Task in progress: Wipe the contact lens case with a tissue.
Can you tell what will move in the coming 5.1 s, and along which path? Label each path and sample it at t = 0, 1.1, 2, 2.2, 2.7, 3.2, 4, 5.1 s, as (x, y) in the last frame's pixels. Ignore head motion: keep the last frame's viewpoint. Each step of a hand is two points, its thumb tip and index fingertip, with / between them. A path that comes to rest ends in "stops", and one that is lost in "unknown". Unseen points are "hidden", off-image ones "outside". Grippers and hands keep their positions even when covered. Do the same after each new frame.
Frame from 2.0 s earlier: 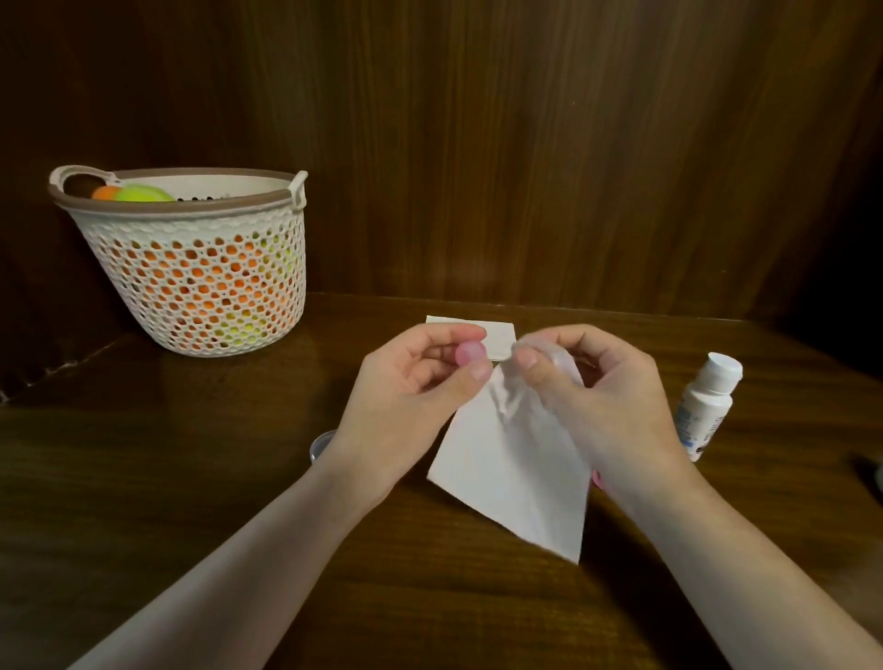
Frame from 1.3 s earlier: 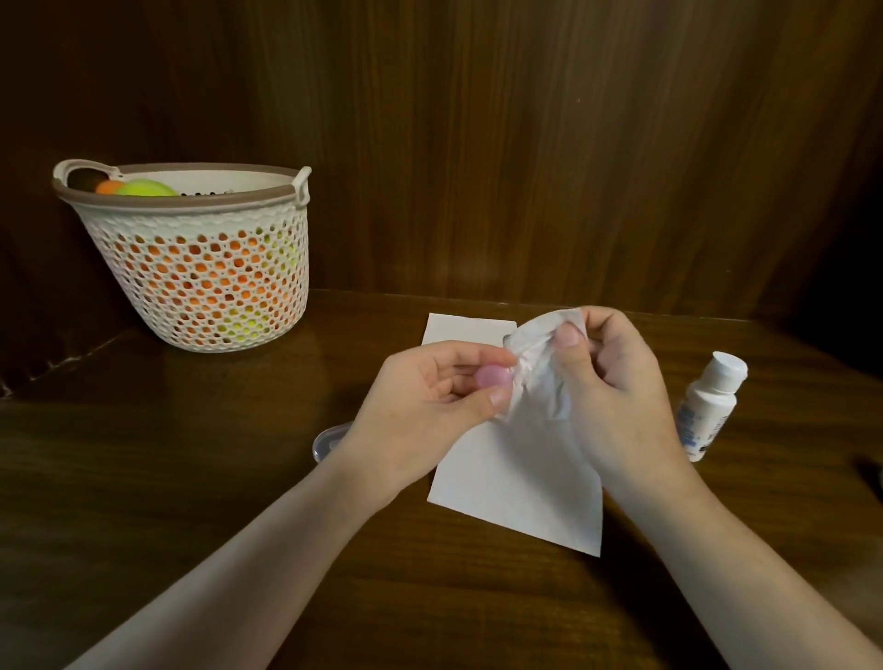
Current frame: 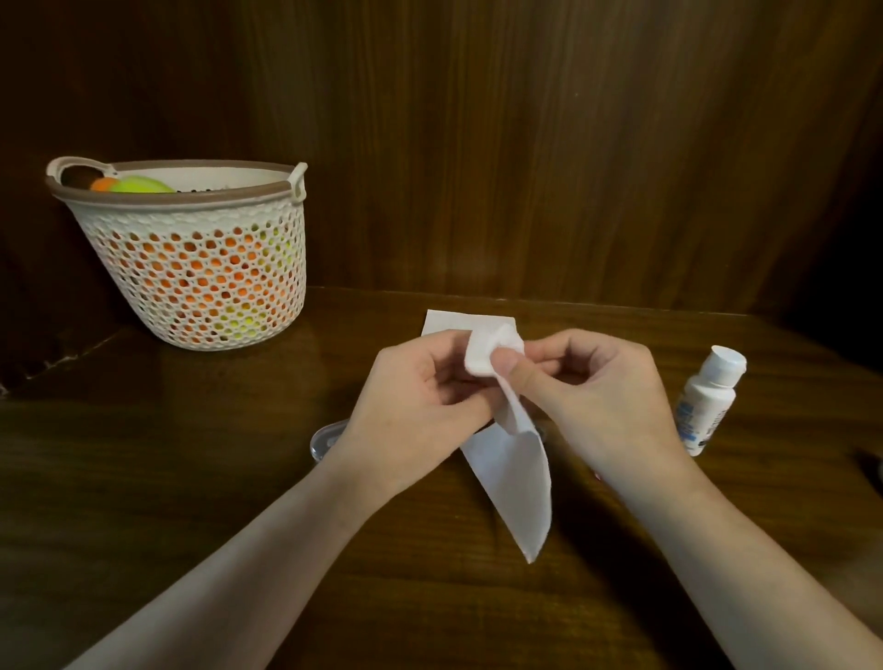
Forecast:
crumpled white tissue: (510, 431) (584, 404) (683, 546) (679, 548) (697, 540) (704, 528) (520, 416) (536, 452)
pink lens case cap: hidden (480, 385) (481, 480) (476, 479) (471, 474) stops
pink lens case cap: (604, 469) (604, 469) (604, 469) (604, 469) (604, 469) (594, 448) (494, 356) hidden
left hand: (500, 393)/(506, 344) (487, 381)/(483, 342) (478, 449)/(484, 454) (472, 449)/(482, 455) (594, 462)/(591, 426) (604, 438)/(604, 423) (494, 360)/(498, 327) (489, 388)/(507, 354)
right hand: (501, 353)/(507, 356) (582, 325)/(596, 312) (733, 437)/(702, 448) (721, 434)/(694, 450) (746, 435)/(717, 433) (729, 444)/(723, 440) (535, 348)/(517, 348) (512, 367)/(516, 373)

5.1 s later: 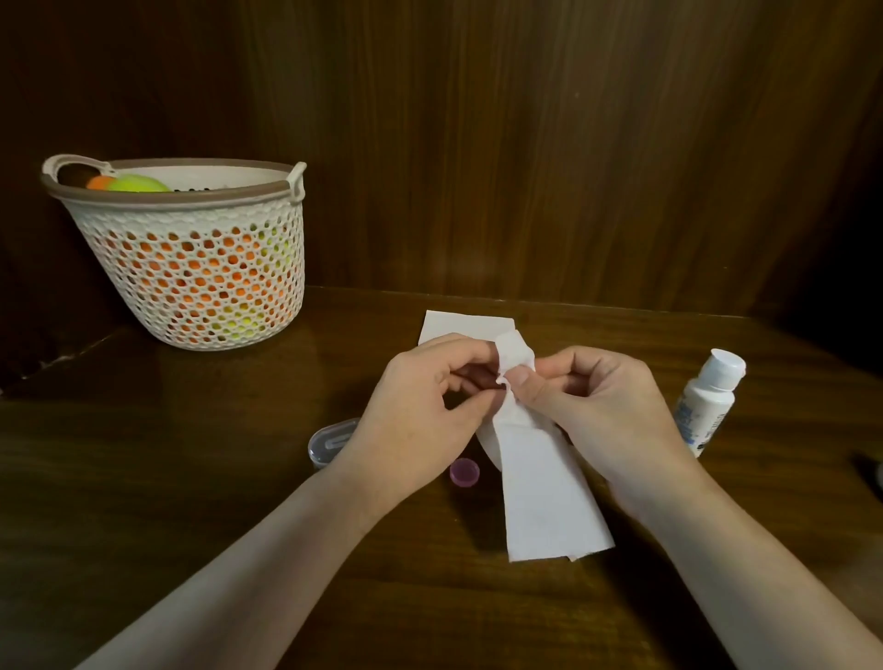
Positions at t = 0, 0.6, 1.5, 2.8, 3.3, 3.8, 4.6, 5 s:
crumpled white tissue: (535, 456) (543, 465) (542, 458) (536, 438) (545, 434) (543, 452) (550, 466) (543, 420)
pink lens case cap: hidden hidden hidden hidden hidden hidden (519, 365) (478, 350)
left hand: (488, 390)/(507, 356) (490, 370)/(513, 357) (498, 370)/(514, 354) (498, 367)/(495, 324) (500, 370)/(497, 322) (500, 373)/(504, 328) (514, 377)/(502, 332) (480, 355)/(486, 326)
right hand: (512, 370)/(515, 376) (510, 398)/(513, 384) (509, 381)/(517, 380) (513, 362)/(516, 349) (516, 361)/(508, 331) (515, 375)/(494, 341) (516, 401)/(503, 356) (546, 347)/(537, 331)

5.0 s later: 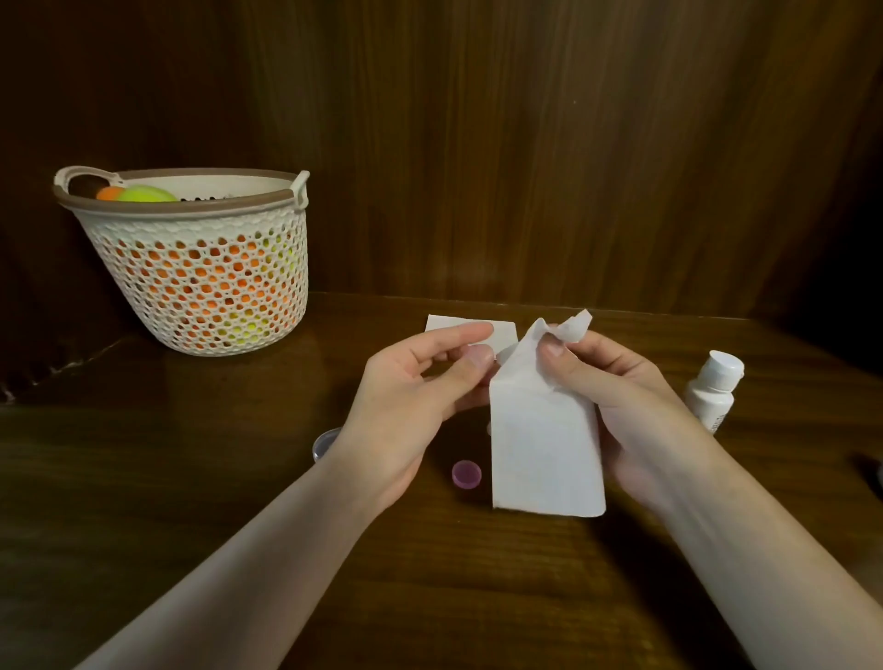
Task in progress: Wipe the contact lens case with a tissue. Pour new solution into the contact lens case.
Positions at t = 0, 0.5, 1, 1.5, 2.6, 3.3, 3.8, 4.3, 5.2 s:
crumpled white tissue: (544, 421) (505, 427) (515, 416) (513, 431) (705, 387) (730, 522) (641, 435) (568, 395) (598, 404)
pink lens case cap: (479, 354) hidden hidden hidden (522, 394) (537, 461) (547, 502) (536, 498) (536, 498)
left hand: (481, 358)/(487, 330) (489, 373)/(508, 357) (483, 361)/(510, 350) (486, 362)/(501, 348) (540, 404)/(532, 363) (561, 463)/(553, 458) (561, 463)/(543, 482) (547, 455)/(533, 479) (525, 452)/(543, 442)
right hand: (545, 350)/(537, 334) (499, 367)/(525, 350) (521, 344)/(528, 360) (505, 372)/(524, 355) (645, 385)/(706, 319) (653, 444)/(680, 412) (615, 399)/(642, 350) (569, 408)/(593, 361) (656, 404)/(727, 372)

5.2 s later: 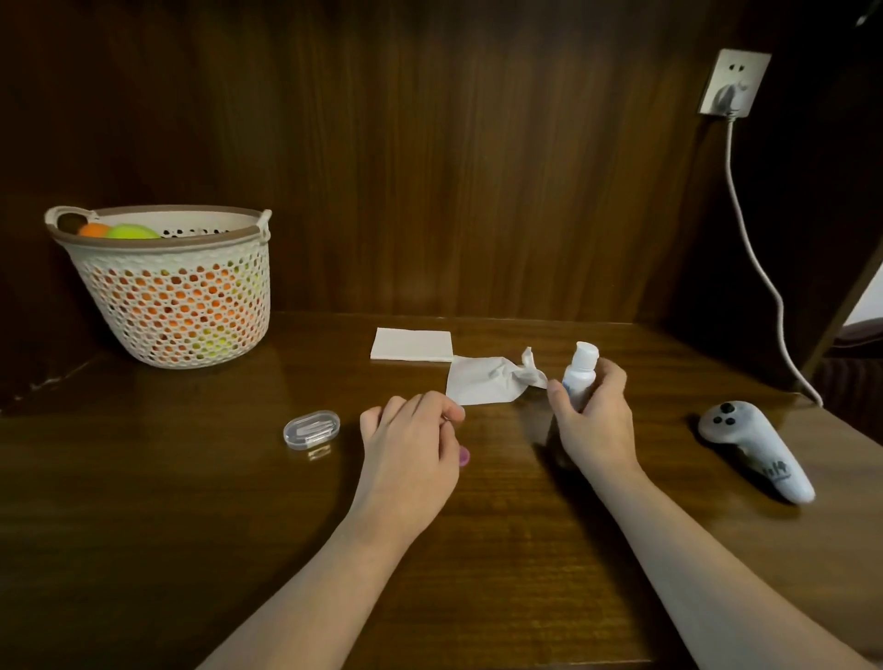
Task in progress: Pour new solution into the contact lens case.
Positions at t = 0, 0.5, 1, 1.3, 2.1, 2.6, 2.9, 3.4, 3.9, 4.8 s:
white lens solution bottle: (578, 380) (505, 381) (450, 369) (443, 391) (449, 410) (449, 403) (503, 370) (509, 377) (523, 425) (534, 476)
clear two-well contact lens case: (442, 411) (442, 411) (442, 411) (442, 411) (442, 411) (442, 411) (442, 411) (450, 410) (437, 496) (427, 539)
left hand: (448, 420)/(461, 412) (419, 366)/(426, 349) (409, 343)/(420, 325) (412, 351)/(427, 342) (415, 356)/(423, 389) (400, 345)/(420, 368) (426, 372)/(438, 368) (462, 409)/(462, 396) (450, 493)/(462, 470) (381, 454)/(392, 424)
right hand: (548, 385)/(597, 359) (476, 364)/(483, 350) (440, 352)/(426, 351) (445, 344)/(422, 384) (442, 360)/(423, 410) (445, 352)/(418, 403) (515, 319)/(476, 336) (494, 343)/(500, 351) (499, 403)/(529, 383) (526, 462)/(532, 432)

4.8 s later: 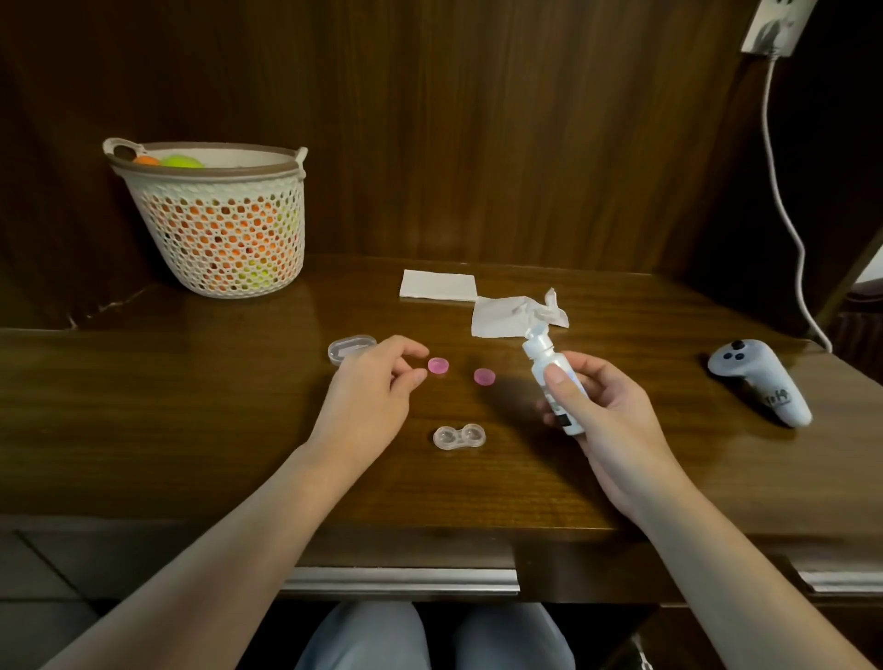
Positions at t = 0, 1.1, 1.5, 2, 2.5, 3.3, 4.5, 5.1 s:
white lens solution bottle: (557, 383) (533, 352) (521, 388) (520, 390) (518, 392) stops
right hand: (552, 365)/(556, 350) (550, 310)/(538, 319) (544, 319)/(532, 337) (539, 324)/(534, 345) (536, 326)/(535, 351) (533, 330)/(537, 356) stops

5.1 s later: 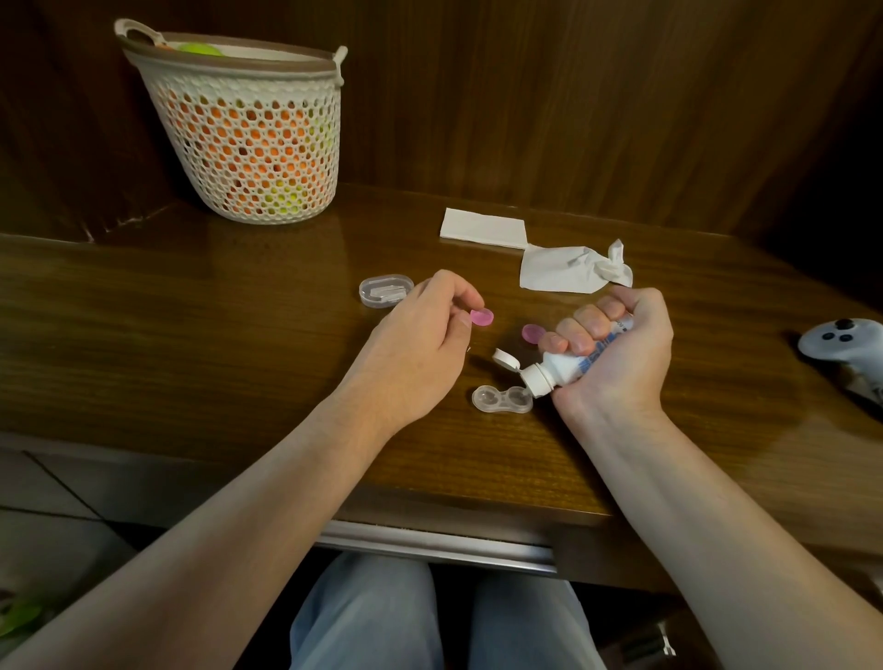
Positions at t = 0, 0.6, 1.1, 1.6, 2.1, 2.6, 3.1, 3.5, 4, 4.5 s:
white lens solution bottle: (574, 359) (579, 331) (558, 317) (549, 317) (534, 333) stops
left hand: (463, 310)/(478, 299) (459, 310)/(473, 299) (459, 317)/(493, 311) (479, 349)/(498, 328) (463, 356)/(485, 339) (457, 357)/(483, 343) (459, 362)/(483, 344) (461, 363)/(484, 346) stops
right hand: (606, 286)/(612, 317) (610, 267)/(596, 274) (560, 291)/(559, 264) (554, 281)/(543, 259) (543, 297)/(532, 274) (538, 303)/(521, 282) (542, 303)/(520, 287) stops

